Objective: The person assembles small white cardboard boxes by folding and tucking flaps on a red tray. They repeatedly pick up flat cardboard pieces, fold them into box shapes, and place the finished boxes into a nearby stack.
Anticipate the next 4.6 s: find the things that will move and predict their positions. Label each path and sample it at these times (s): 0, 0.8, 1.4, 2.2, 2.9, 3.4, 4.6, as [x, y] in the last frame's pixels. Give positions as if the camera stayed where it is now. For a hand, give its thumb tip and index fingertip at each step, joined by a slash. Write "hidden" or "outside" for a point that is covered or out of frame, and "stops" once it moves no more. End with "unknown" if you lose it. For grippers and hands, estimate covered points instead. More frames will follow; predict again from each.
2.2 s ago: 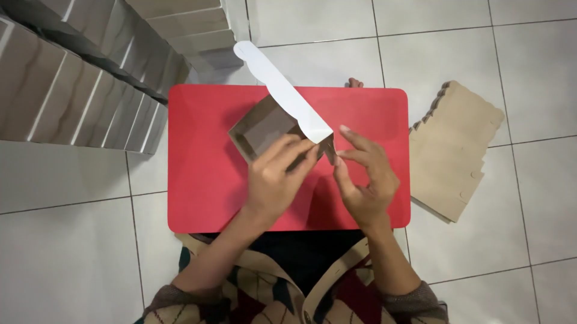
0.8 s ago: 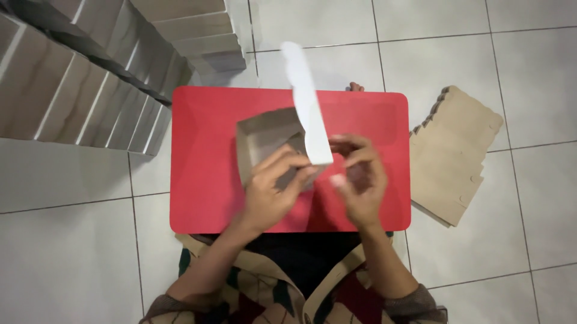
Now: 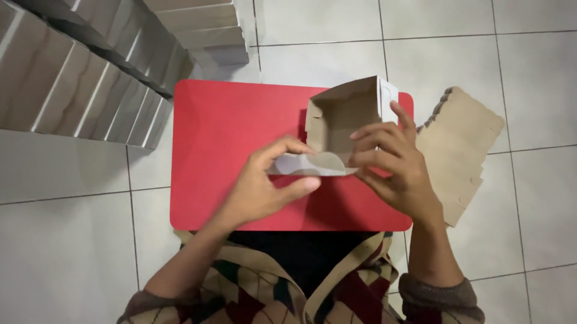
white cardboard box: [343, 131] [345, 131] [345, 128] [346, 131] [311, 149] [319, 138] [316, 141]
left hand: [319, 188]/[315, 157] [321, 186]/[330, 155] [320, 177]/[330, 145] [331, 190]/[338, 136] [318, 106]/[330, 94] [287, 103]/[284, 101] [280, 177]/[301, 125]
right hand: [344, 167]/[346, 164] [346, 161]/[349, 164] [345, 149]/[349, 155] [344, 160]/[353, 140] [399, 133]/[396, 115] [352, 162]/[364, 153] [335, 179]/[359, 133]

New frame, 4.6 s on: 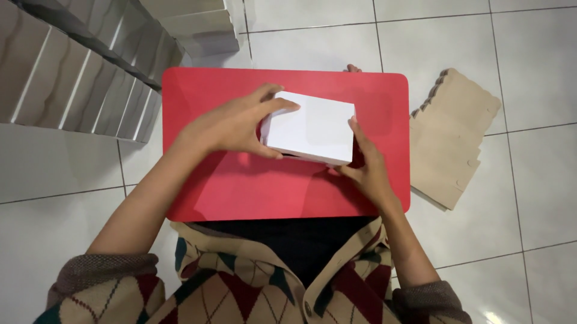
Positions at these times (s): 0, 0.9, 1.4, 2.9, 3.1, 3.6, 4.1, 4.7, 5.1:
white cardboard box: [309, 127] [307, 126] [308, 126] [307, 113] stops
left hand: [273, 164]/[294, 110] [264, 167]/[289, 117] [262, 168]/[287, 117] [348, 149]/[358, 108] [333, 149]/[357, 107] [334, 147]/[358, 106] [337, 149]/[359, 102] [336, 147]/[356, 99] [344, 155]/[338, 93]
right hand: [330, 166]/[353, 117] [336, 164]/[349, 117] [338, 159]/[350, 115] [348, 144]/[343, 135] [349, 141]/[345, 131] [350, 141]/[349, 132] [352, 139]/[350, 134] [351, 134]/[357, 125] [346, 135]/[370, 109]

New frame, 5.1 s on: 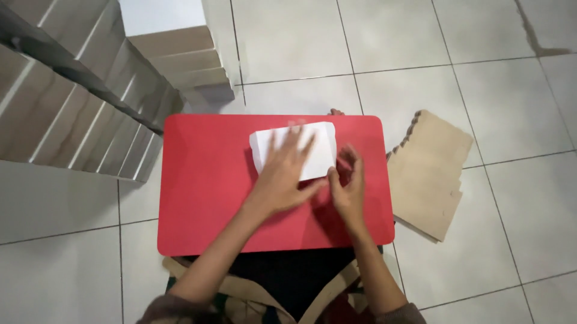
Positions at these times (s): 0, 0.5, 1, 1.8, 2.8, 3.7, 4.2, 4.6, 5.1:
white cardboard box: [294, 152] [293, 152] [283, 169] outside [126, 10] hidden hidden hidden hidden
brown and white cardboard box blank: [427, 174] [427, 174] [427, 174] [427, 174] [427, 174] [427, 174] [420, 132] [427, 133] [432, 172]
left hand: [327, 186]/[318, 133] [277, 162]/[251, 135] [261, 200]/[247, 183] [111, 16]/outside [310, 134]/[305, 99] [385, 171]/[390, 157] [376, 185]/[390, 171] [401, 144]/[403, 149] [381, 184]/[395, 181]
right hand: [329, 169]/[348, 146] [324, 158]/[325, 138] [316, 173]/[318, 168] outside [344, 94]/[364, 74] [408, 196]/[402, 168] [424, 194]/[416, 183] [467, 179]/[458, 168] [455, 227]/[451, 214]

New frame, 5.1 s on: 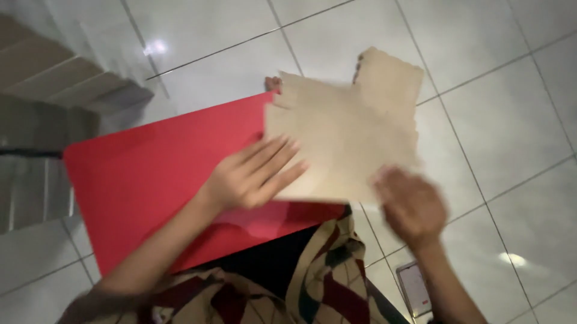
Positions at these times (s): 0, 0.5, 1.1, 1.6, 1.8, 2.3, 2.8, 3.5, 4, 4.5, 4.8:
brown and white cardboard box blank: [341, 144] [170, 224] [117, 226] [122, 231] [89, 257] [86, 287] [128, 251] [154, 236] [159, 233] [146, 246] [132, 255]
left hand: [290, 169]/[305, 162] [191, 262]/[217, 250] [230, 212]/[214, 192] [211, 242]/[182, 225] [190, 258]/[176, 259] [140, 205]/[92, 189] [226, 198]/[217, 168] [189, 179]/[171, 149] [204, 168]/[207, 153] [183, 185]/[173, 161] [166, 202]/[137, 188]
right hand: [389, 186]/[380, 177] [294, 243]/[271, 237] [234, 219]/[230, 186] [266, 230]/[276, 193] [281, 241]/[278, 224] [262, 160]/[270, 153] [220, 193]/[209, 171] [250, 170]/[234, 141] [244, 161]/[227, 148] [245, 170]/[243, 142] [270, 163]/[276, 141]

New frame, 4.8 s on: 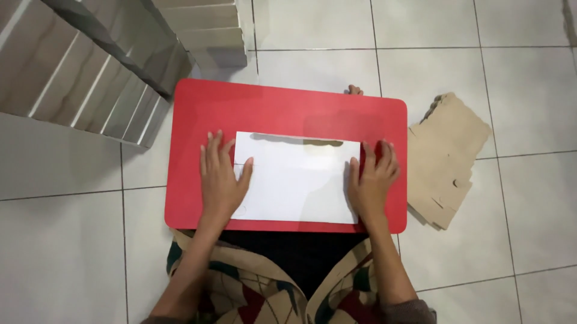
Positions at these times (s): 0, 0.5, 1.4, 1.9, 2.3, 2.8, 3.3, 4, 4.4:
brown and white cardboard box blank: [296, 178] [301, 170] [319, 153] [322, 152] [319, 149] [319, 146] [327, 137] [324, 113] [303, 126]
left hand: [253, 161]/[231, 140] [258, 148]/[231, 132] [270, 214]/[277, 207] [266, 202]/[267, 193] [265, 201]/[267, 190] [280, 197]/[282, 187] [311, 183]/[318, 177] [321, 163]/[320, 155] [335, 156]/[322, 149]
right hand: [352, 161]/[366, 142] [359, 168]/[386, 146] [322, 214]/[318, 197] [339, 209]/[337, 188] [357, 195]/[375, 172] [364, 177]/[360, 174] [324, 186]/[323, 183] [337, 193]/[368, 177] [345, 174]/[345, 145]

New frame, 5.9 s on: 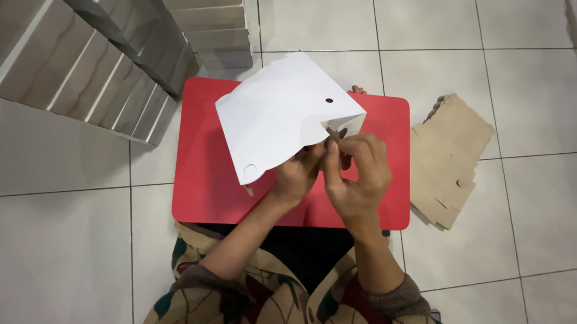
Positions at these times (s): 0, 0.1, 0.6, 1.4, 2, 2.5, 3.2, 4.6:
brown and white cardboard box blank: [290, 121] [290, 122] [297, 121] [294, 121] [291, 123] [315, 125] [303, 138] [294, 138]
left hand: [330, 138]/[321, 127] [332, 138]/[322, 126] [318, 146]/[309, 131] [324, 160]/[325, 135] [329, 143]/[310, 114] [327, 165]/[316, 147] [328, 159]/[325, 139] [322, 153]/[312, 122]
right hand: [336, 140]/[332, 149] [333, 138]/[332, 148] [337, 136]/[338, 137] [322, 138]/[330, 132] [316, 143]/[367, 121] [333, 142]/[395, 112] [332, 155]/[345, 151] [331, 150]/[336, 142]

